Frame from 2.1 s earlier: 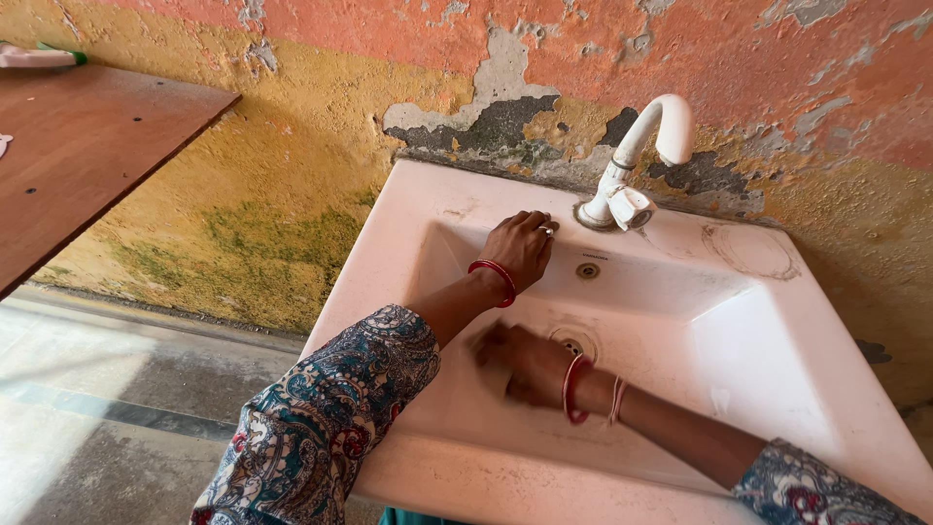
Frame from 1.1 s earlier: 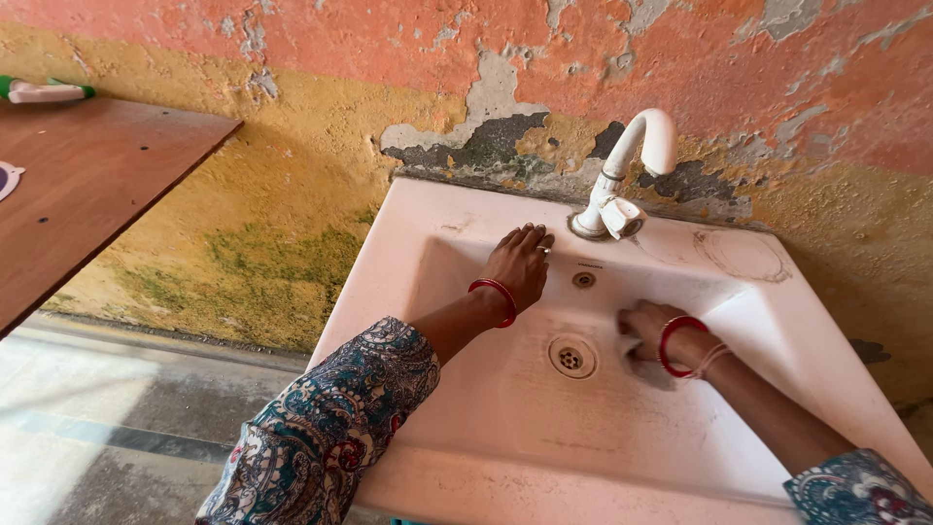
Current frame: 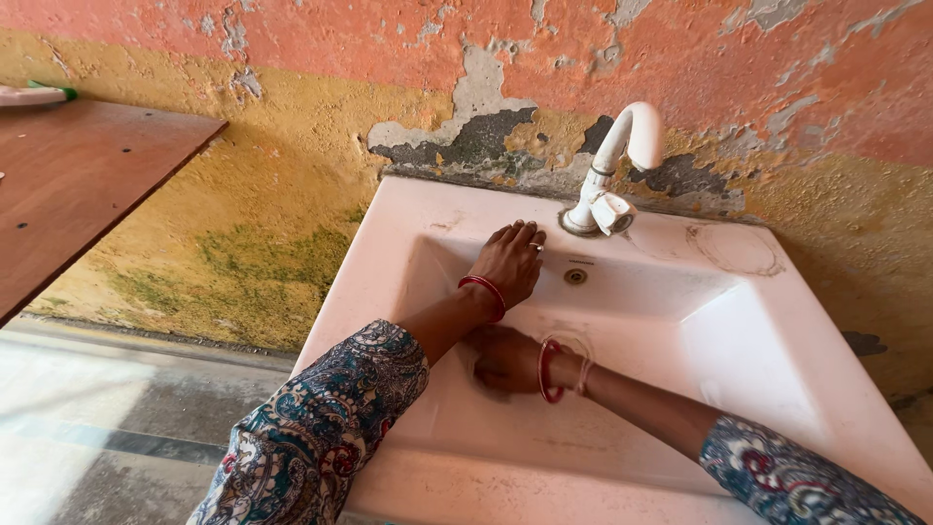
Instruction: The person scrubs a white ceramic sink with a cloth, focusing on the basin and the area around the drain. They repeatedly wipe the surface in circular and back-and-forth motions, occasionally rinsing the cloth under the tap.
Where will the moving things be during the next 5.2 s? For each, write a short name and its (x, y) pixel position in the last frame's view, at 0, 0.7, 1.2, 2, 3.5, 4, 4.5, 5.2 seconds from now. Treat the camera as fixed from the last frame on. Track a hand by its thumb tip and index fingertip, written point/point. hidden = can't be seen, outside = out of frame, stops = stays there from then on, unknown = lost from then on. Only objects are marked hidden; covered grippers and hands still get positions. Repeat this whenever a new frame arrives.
grey-beige cleaning cloth: (484, 373) (652, 377) (557, 431) (452, 392) (639, 327) (645, 343) (717, 404) (793, 368)
left hand: (535, 263)/(537, 235) (533, 260)/(535, 230) (532, 257)/(535, 228) (530, 260)/(534, 228) (528, 258)/(535, 227) (526, 260)/(534, 226) (584, 376)/(605, 332) (581, 384)/(589, 333)
right hand: (480, 379)/(475, 374) (651, 383)/(656, 361) (584, 464)/(550, 442) (473, 412)/(452, 412) (643, 344)/(616, 330) (649, 375)/(637, 364) (734, 442)/(725, 439) (800, 404)/(753, 359)

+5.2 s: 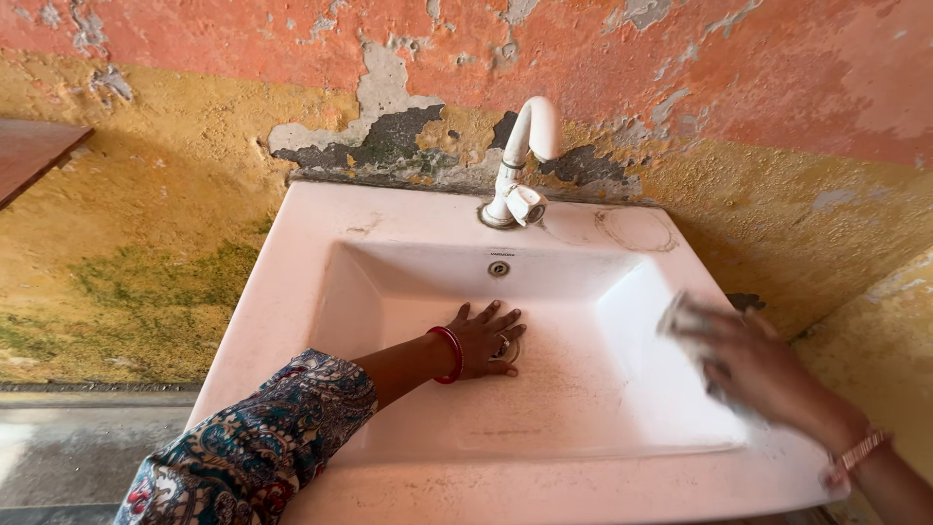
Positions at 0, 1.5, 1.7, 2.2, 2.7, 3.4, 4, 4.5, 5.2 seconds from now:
grey-beige cleaning cloth: (694, 335) (560, 252) (655, 247) (562, 243) (583, 249) (600, 255) (627, 280) (615, 352) (707, 389)
right hand: (702, 366)/(663, 331) (557, 246)/(540, 215) (639, 232)/(635, 214) (553, 233)/(541, 204) (565, 227)/(564, 195) (595, 255)/(591, 218) (622, 289)/(639, 248) (600, 389)/(602, 359) (709, 409)/(708, 346)

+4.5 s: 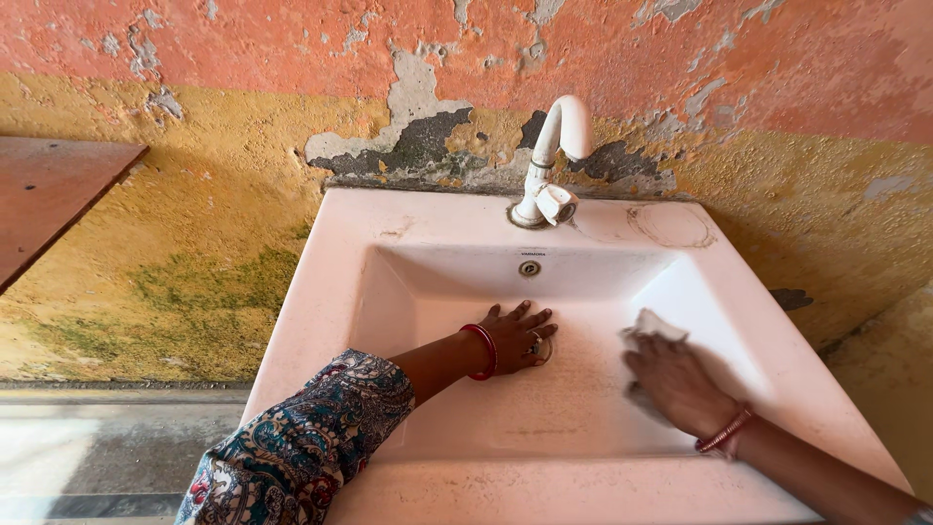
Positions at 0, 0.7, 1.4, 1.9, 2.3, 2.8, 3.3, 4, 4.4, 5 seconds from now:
grey-beige cleaning cloth: (652, 350) (754, 387) (560, 255) (632, 264) (481, 290) (610, 305) (651, 346) (594, 344) (628, 349) (606, 382)
left hand: (541, 361)/(552, 325) (540, 361)/(552, 326) (541, 359)/(551, 324) (542, 362)/(553, 328) (538, 364)/(539, 348) (541, 362)/(552, 326) (542, 362)/(552, 328) (527, 342)/(542, 302) (528, 334)/(542, 304) (514, 341)/(538, 309)
right hand: (637, 388)/(638, 357) (756, 408)/(753, 342) (545, 269)/(557, 215) (652, 279)/(641, 241) (510, 310)/(475, 298) (611, 311)/(585, 307) (649, 368)/(622, 342) (613, 375)/(571, 348) (648, 375)/(597, 332) (606, 401)/(577, 370)

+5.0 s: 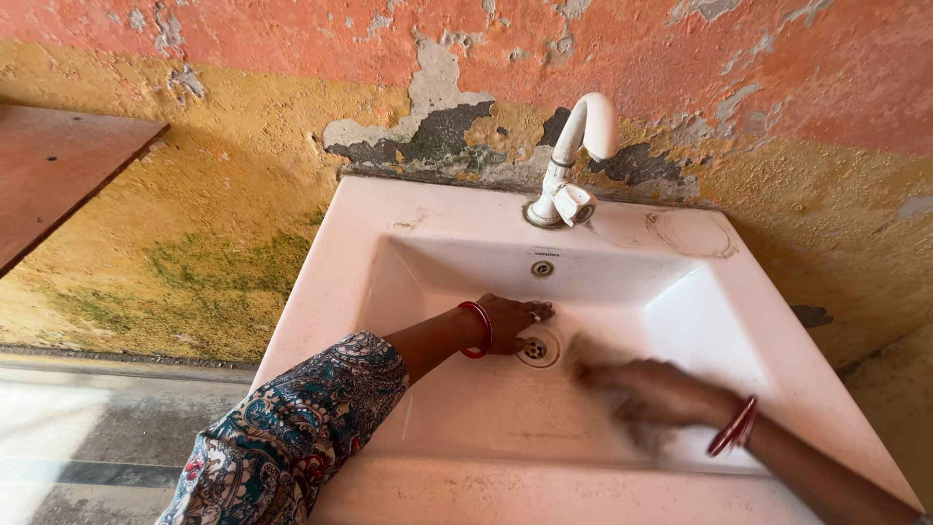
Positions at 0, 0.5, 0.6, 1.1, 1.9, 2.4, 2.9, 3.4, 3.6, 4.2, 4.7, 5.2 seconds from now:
grey-beige cleaning cloth: (615, 391) (556, 365) (578, 360) (655, 411) (652, 403) (476, 349) (563, 343) (643, 431) (522, 415) (584, 422) (514, 362) (612, 362)
left hand: (523, 343)/(549, 311) (567, 341)/(576, 301) (560, 351)/(567, 304) (661, 415)/(661, 362) (645, 421)/(676, 388) (492, 349)/(505, 315) (564, 354)/(580, 317) (620, 438)/(657, 413) (517, 437)/(554, 401) (573, 446)/(600, 403) (530, 384)/(543, 338) (616, 376)/(629, 333)
right hand: (615, 411)/(586, 376) (560, 342)/(553, 320) (585, 318)/(577, 305) (625, 252)/(620, 221) (629, 252)/(627, 224) (624, 255)/(622, 227) (621, 260)/(625, 228) (620, 260)/(626, 225) (620, 259)/(623, 225) (624, 261)/(629, 227) (616, 261)/(620, 228) (623, 260)/(628, 226)

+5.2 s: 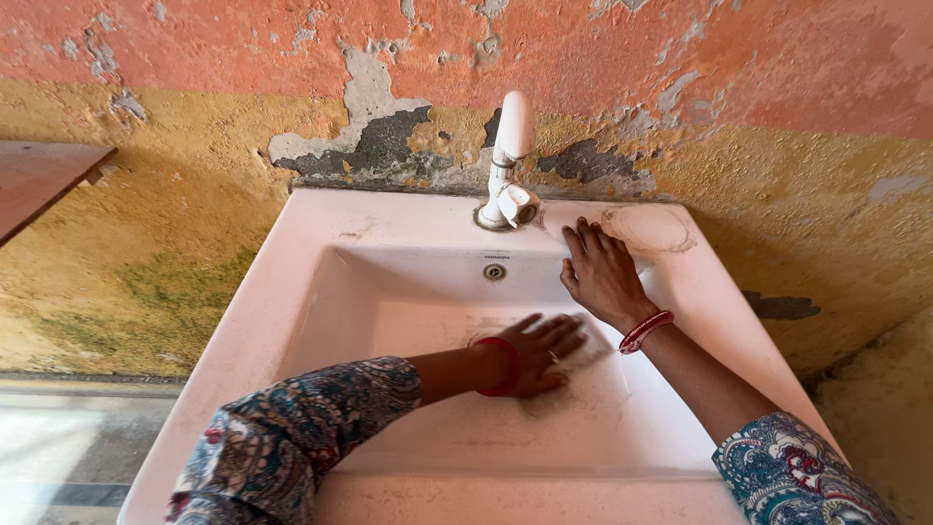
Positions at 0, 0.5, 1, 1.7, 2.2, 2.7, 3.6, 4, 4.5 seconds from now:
grey-beige cleaning cloth: (566, 365) (436, 355) (400, 370) (399, 397) (494, 351) (599, 381) (410, 379) (521, 357) (542, 340)
left hand: (568, 379)/(583, 335) (452, 351)/(463, 310) (400, 408)/(406, 341) (385, 434)/(385, 398) (503, 370)/(510, 318) (614, 391)/(616, 331) (423, 393)/(424, 333) (528, 379)/(541, 330) (544, 364)/(552, 317)

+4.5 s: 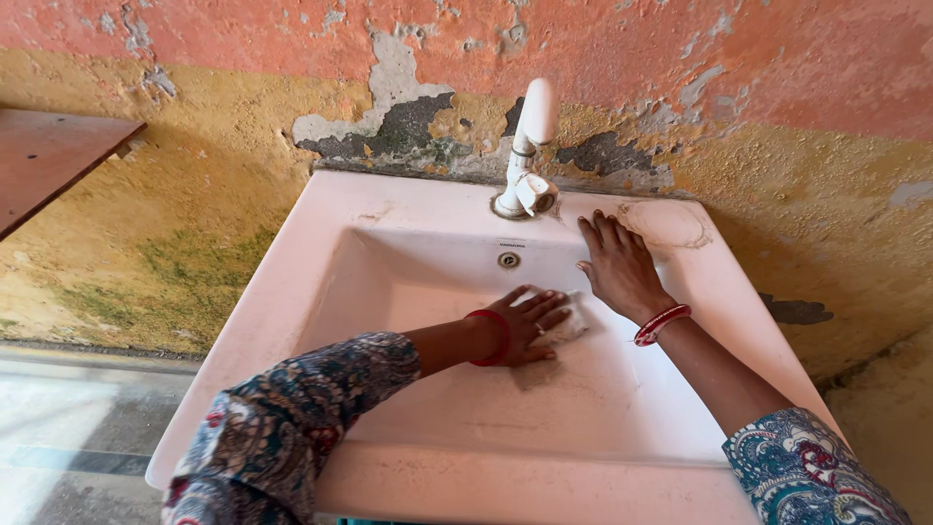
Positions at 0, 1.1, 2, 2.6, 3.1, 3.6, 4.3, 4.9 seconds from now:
grey-beige cleaning cloth: (554, 332) (327, 327) (301, 354) (503, 242) (365, 237) (506, 242) (388, 230) (523, 273)
left hand: (554, 357)/(565, 310) (344, 357)/(346, 304) (325, 369)/(323, 304) (512, 272)/(521, 207) (389, 231)/(360, 179) (531, 245)/(507, 181) (416, 216)/(381, 169) (547, 268)/(515, 213)
right hand: (580, 264)/(586, 217) (587, 261)/(591, 218) (580, 267)/(585, 219) (584, 267)/(588, 222) (585, 266)/(588, 220) (587, 268)/(590, 221) (585, 266)/(590, 221) (528, 288)/(524, 237)

